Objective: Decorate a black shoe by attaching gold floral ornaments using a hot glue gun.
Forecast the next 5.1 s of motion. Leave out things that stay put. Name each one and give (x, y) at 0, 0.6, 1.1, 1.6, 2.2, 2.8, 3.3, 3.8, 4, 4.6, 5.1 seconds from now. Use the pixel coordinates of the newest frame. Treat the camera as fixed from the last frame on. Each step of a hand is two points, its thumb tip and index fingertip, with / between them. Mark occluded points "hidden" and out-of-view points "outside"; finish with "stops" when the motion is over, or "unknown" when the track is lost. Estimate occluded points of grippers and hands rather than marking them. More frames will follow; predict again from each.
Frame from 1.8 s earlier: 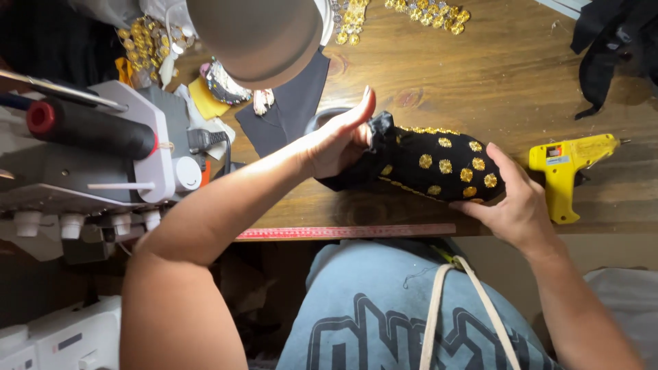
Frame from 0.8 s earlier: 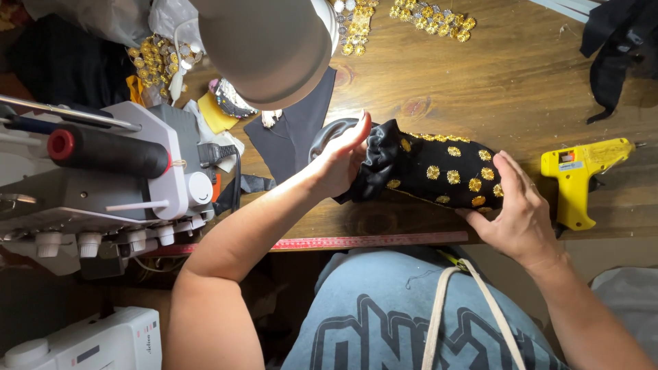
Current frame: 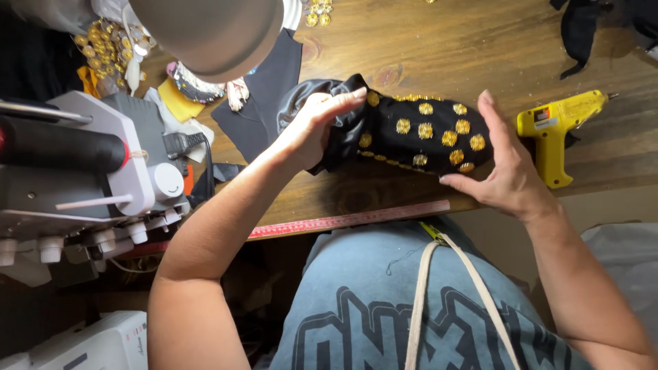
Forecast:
black satin shoe with gold ornaments and thick ribbed sole: (391, 131) (399, 125) (374, 94) (374, 67) (366, 58) (362, 48) stops
left hand: (366, 97)/(331, 113) (400, 127)/(350, 106) (454, 140)/(443, 72) (458, 90)/(439, 31) (432, 115)/outside (435, 96)/(416, 29) (434, 92)/(425, 30) (434, 88)/(417, 19) (432, 83)/(414, 15) outside (418, 124)/(394, 88)
right hand: (446, 179)/(486, 102) (449, 158)/(487, 123) (456, 121)/(484, 77) outside (474, 75)/(491, 56) (450, 40)/(450, 13) (462, 51)/(468, 16) (452, 56)/(464, 25) (456, 84)/(470, 57) (439, 153)/(440, 136) (445, 83)/(475, 42)

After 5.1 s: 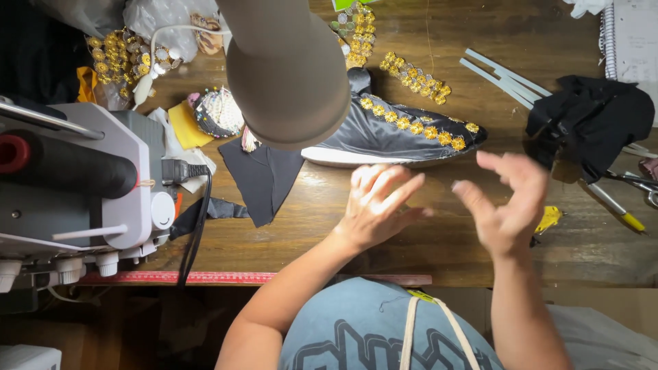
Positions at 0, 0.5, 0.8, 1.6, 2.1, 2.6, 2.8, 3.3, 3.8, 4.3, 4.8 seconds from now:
left hand: (433, 211)/(420, 178) (447, 178)/(427, 122) (442, 174)/(414, 121) (417, 158)/(412, 144) (415, 157)/(410, 144) (417, 157)/(412, 144) (416, 174)/(419, 154) (426, 264)/(427, 261) (351, 241)/(346, 259) unknown
right hand: (459, 181)/(491, 159) (462, 144)/(464, 121) (460, 177)/(459, 146) (437, 176)/(447, 156) (444, 149)/(447, 149) (431, 154)/(432, 149) (428, 175)/(429, 174) (422, 261)/(427, 242) (485, 236)/(474, 230) outside outside

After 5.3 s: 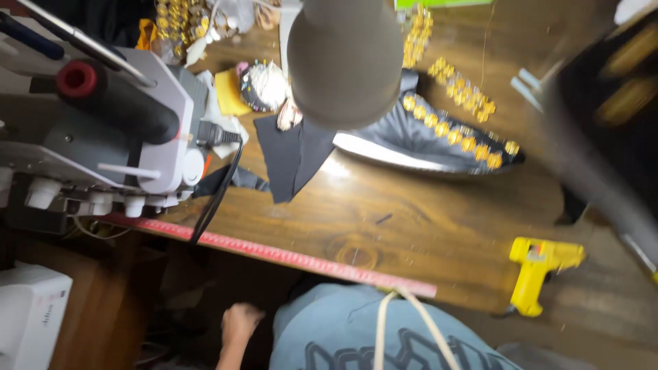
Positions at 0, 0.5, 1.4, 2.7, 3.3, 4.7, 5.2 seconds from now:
black satin shoe with gold ornaments and thin white sole: (487, 68) (377, 268) (378, 303) (370, 297) (369, 298) (367, 300) (374, 299)
yellow hot glue gun: (541, 263) (541, 263) (541, 263) (578, 361) (490, 328) (501, 326) (513, 354)
left hand: (260, 313)/(255, 322) (233, 318)/(240, 311) (355, 301)/(338, 277) (371, 330)/(368, 288) (385, 328)/(378, 321) (374, 334)/(377, 327) (374, 319)/(385, 316)

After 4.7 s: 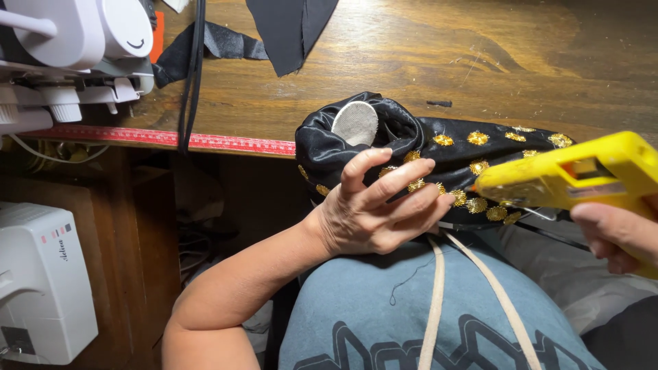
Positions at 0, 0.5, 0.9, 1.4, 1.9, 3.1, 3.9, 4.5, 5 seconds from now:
black satin shoe with gold ornaments and thin white sole: (432, 164) (438, 164) (438, 161) (439, 144) (431, 122) (443, 122) stops
yellow hot glue gun: (586, 180) (598, 209) (608, 232) (624, 269) (559, 240) (552, 218) (530, 211) (580, 209) (595, 247)
left hand: (445, 208)/(449, 198) (443, 190)/(457, 184) (450, 184)/(460, 177) (498, 196)/(520, 168) (525, 182)/(545, 127) (584, 160)/(573, 145) (547, 141)/(589, 132) (560, 147)/(581, 137) (558, 160)/(575, 156)

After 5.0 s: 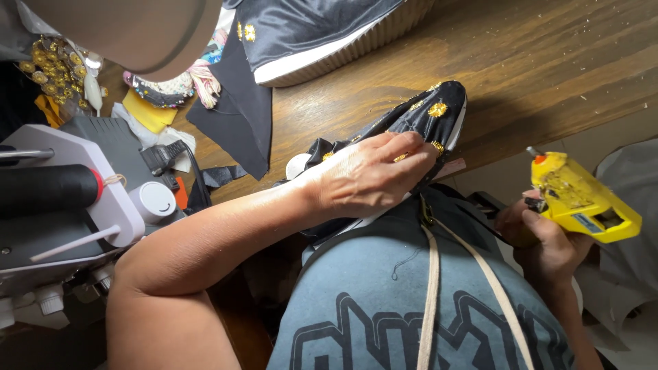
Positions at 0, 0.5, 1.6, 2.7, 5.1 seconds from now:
black satin shoe with gold ornaments and thin white sole: (375, 159) (384, 164) (375, 175) (367, 173) (361, 176)
yellow hot glue gun: (581, 197) (638, 198) (608, 139) (526, 127) (510, 56)
left hand: (421, 167)/(438, 156) (456, 184)/(458, 173) (36, 298)/(47, 288) (407, 136)/(423, 111) unknown
right hand: (529, 218)/(559, 187) (587, 222)/(576, 196) (558, 172)/(555, 132) (502, 160)/(502, 150) (498, 99)/(538, 50)

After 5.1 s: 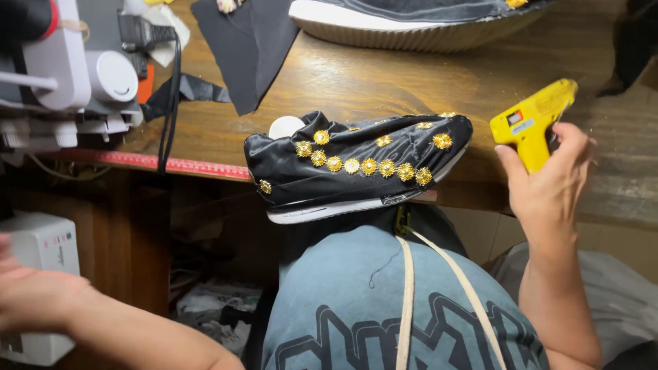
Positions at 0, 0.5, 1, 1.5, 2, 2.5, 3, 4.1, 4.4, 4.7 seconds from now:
yellow hot glue gun: (533, 121) (531, 139) stops
right hand: (501, 154)/(557, 129) (469, 173)/(488, 127) (496, 195)/(489, 197) (473, 171)/(483, 150) (445, 205)/(452, 177) (421, 202)/(479, 201) (411, 202)/(434, 208) (292, 200)/(279, 202) (376, 245)/(355, 240) (392, 267)/(394, 252)

